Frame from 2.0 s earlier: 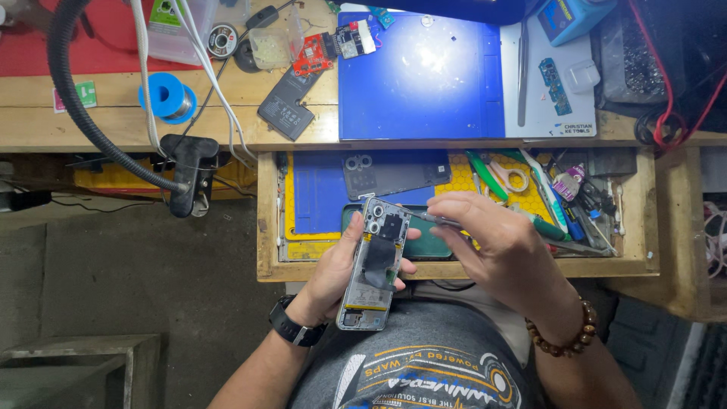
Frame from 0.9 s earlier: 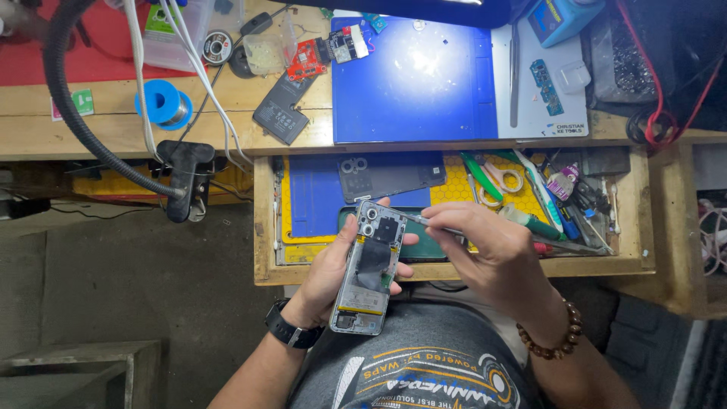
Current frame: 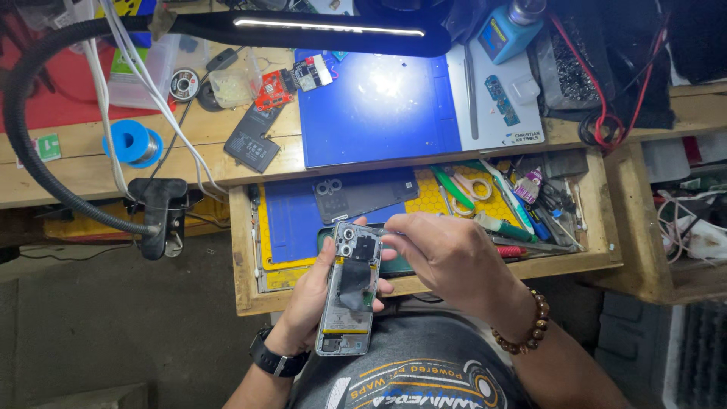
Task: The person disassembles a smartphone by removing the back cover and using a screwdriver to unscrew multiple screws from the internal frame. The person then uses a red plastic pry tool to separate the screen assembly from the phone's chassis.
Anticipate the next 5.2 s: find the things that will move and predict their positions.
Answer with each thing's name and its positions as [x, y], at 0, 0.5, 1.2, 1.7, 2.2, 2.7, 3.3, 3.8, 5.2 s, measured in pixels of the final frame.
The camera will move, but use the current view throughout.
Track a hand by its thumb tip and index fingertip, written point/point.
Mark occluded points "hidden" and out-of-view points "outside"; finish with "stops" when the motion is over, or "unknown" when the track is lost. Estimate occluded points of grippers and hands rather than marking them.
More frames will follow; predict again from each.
right hand: [387, 247]/[387, 228] [391, 249]/[390, 230] [397, 250]/[392, 233] [398, 249]/[394, 231] [396, 249]/[394, 227] [404, 250]/[403, 235] [389, 251]/[386, 238] [388, 251]/[382, 235] [386, 255]/[383, 233]

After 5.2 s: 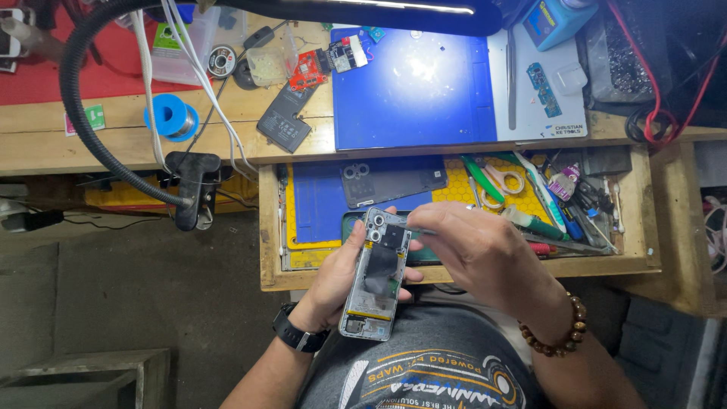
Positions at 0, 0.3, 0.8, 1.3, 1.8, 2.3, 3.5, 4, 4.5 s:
red-capped precision screwdriver: [426, 231] [432, 228] [426, 228] [429, 223] [433, 222] [433, 223] [434, 228] [442, 231] [444, 239]
left hand: [355, 220]/[395, 210] [356, 221]/[395, 209] [358, 222]/[388, 203] [363, 222]/[391, 201] [366, 224]/[394, 204] [366, 225]/[392, 205] [358, 236]/[383, 213] [341, 231]/[391, 230] [342, 229]/[391, 228]
right hand: [418, 243]/[417, 221] [422, 235]/[420, 220] [417, 231]/[414, 218] [421, 226]/[421, 210] [424, 230]/[424, 210] [423, 232]/[422, 212] [425, 234]/[424, 218] [438, 240]/[438, 228] [438, 247]/[439, 235]

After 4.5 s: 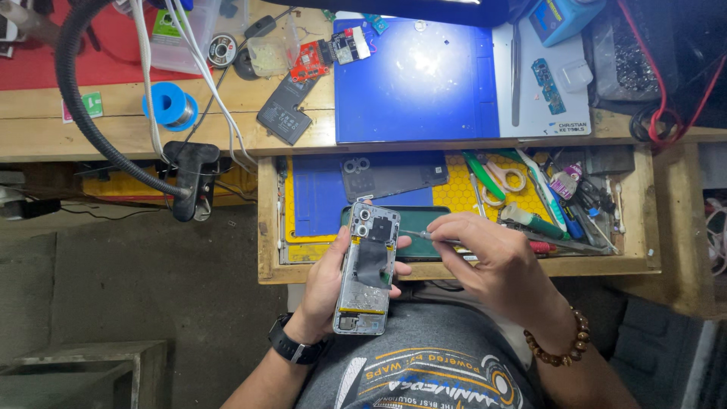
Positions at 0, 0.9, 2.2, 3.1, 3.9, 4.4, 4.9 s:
red-capped precision screwdriver: [443, 239] [407, 239] [400, 237] [402, 238] [413, 233] [419, 226] [427, 238]
left hand: [341, 226]/[391, 226] [342, 227]/[393, 233] [349, 225]/[397, 240] [352, 229]/[396, 235] [347, 230]/[390, 227] [347, 228]/[389, 219] [329, 219]/[399, 219]
right hand: [437, 247]/[439, 235] [407, 252]/[410, 238] [398, 254]/[394, 227] [406, 251]/[403, 226] [404, 244]/[403, 229] [413, 235]/[413, 222] [431, 249]/[431, 237]

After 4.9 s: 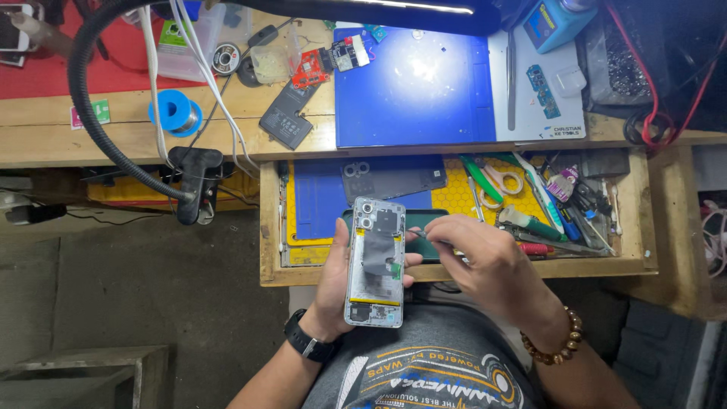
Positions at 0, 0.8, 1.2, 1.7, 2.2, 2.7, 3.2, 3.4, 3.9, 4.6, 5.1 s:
opened smartphone: [376, 262] [383, 266] [382, 268] [385, 274] [387, 274] [385, 275] [381, 271] stops
red-capped precision screwdriver: [432, 237] [422, 226] [408, 224] [430, 225] [437, 227] [432, 227] [443, 229] [441, 228] [437, 228] [420, 215] [408, 210]
left hand: [334, 220]/[403, 220] [354, 225]/[412, 237] [354, 224]/[415, 239] [367, 231]/[377, 201] [369, 232]/[382, 201] [367, 233]/[380, 203] [362, 230]/[379, 202] [356, 229]/[378, 203] [356, 228]/[378, 202] [359, 225]/[382, 201] [365, 227]/[383, 201]
right hand: [435, 248]/[435, 237] [411, 233]/[415, 221] [411, 231]/[409, 215] [421, 234]/[419, 213] [428, 235]/[425, 213] [424, 240]/[421, 215] [433, 238]/[433, 224] [432, 237]/[432, 224] [427, 237]/[428, 222] [411, 218]/[412, 207] [392, 220]/[398, 211]

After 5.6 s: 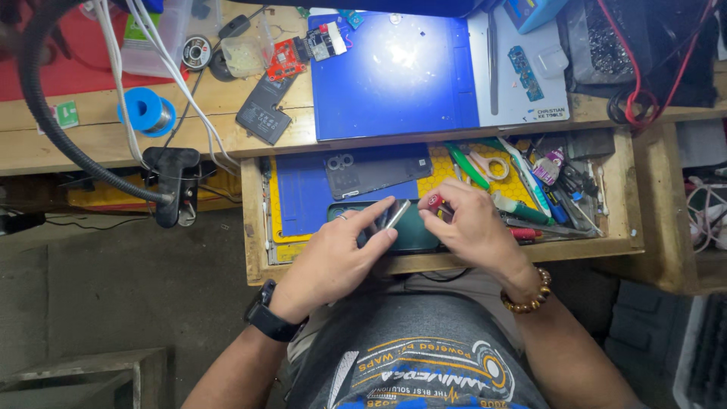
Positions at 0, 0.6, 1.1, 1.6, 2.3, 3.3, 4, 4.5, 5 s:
opened smartphone: [375, 229] [387, 238] [385, 239] [338, 241] [353, 253] stops
red-capped precision screwdriver: [434, 203] [423, 236] [417, 232] [442, 224] [382, 199] [407, 218] [413, 205] [389, 202] [394, 204]
left hand: [390, 233]/[389, 197] [403, 259]/[375, 199] [401, 262]/[375, 203] [313, 207]/[356, 196] [333, 220]/[373, 217] [332, 219]/[376, 214] [339, 218]/[383, 218] [337, 221]/[379, 222] [338, 220]/[379, 226]
right hand: [421, 213]/[424, 207] [421, 239]/[407, 220] [419, 236]/[409, 220] [423, 220]/[422, 212] [370, 205]/[375, 197] [407, 224]/[412, 216] [405, 216]/[405, 204] [383, 209]/[387, 203] [390, 211]/[398, 203]

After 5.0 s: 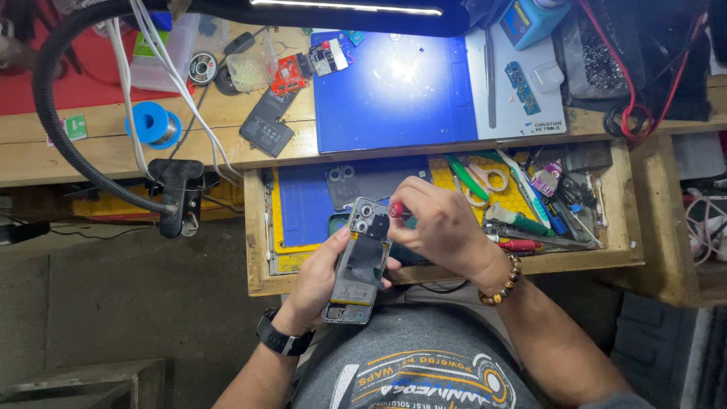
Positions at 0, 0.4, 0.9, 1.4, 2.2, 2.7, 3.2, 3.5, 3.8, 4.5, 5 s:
red-capped precision screwdriver: [396, 211] [425, 225] [402, 209] [403, 217] [429, 225] [405, 233] [386, 234] [385, 231] [392, 230] [398, 231] [402, 231]
left hand: [341, 228]/[382, 233] [335, 220]/[380, 216] [340, 221]/[382, 224] [339, 222]/[382, 220] [332, 220]/[377, 215] [333, 221]/[378, 221] stops
right hand: [392, 218]/[400, 210] [412, 227]/[418, 222] [394, 218]/[402, 210] [398, 225]/[409, 215] [406, 233]/[409, 217] [394, 237]/[401, 223] [388, 237]/[390, 226] [391, 235]/[388, 223] [391, 241]/[391, 222] [396, 241]/[393, 220] [397, 246]/[397, 222]

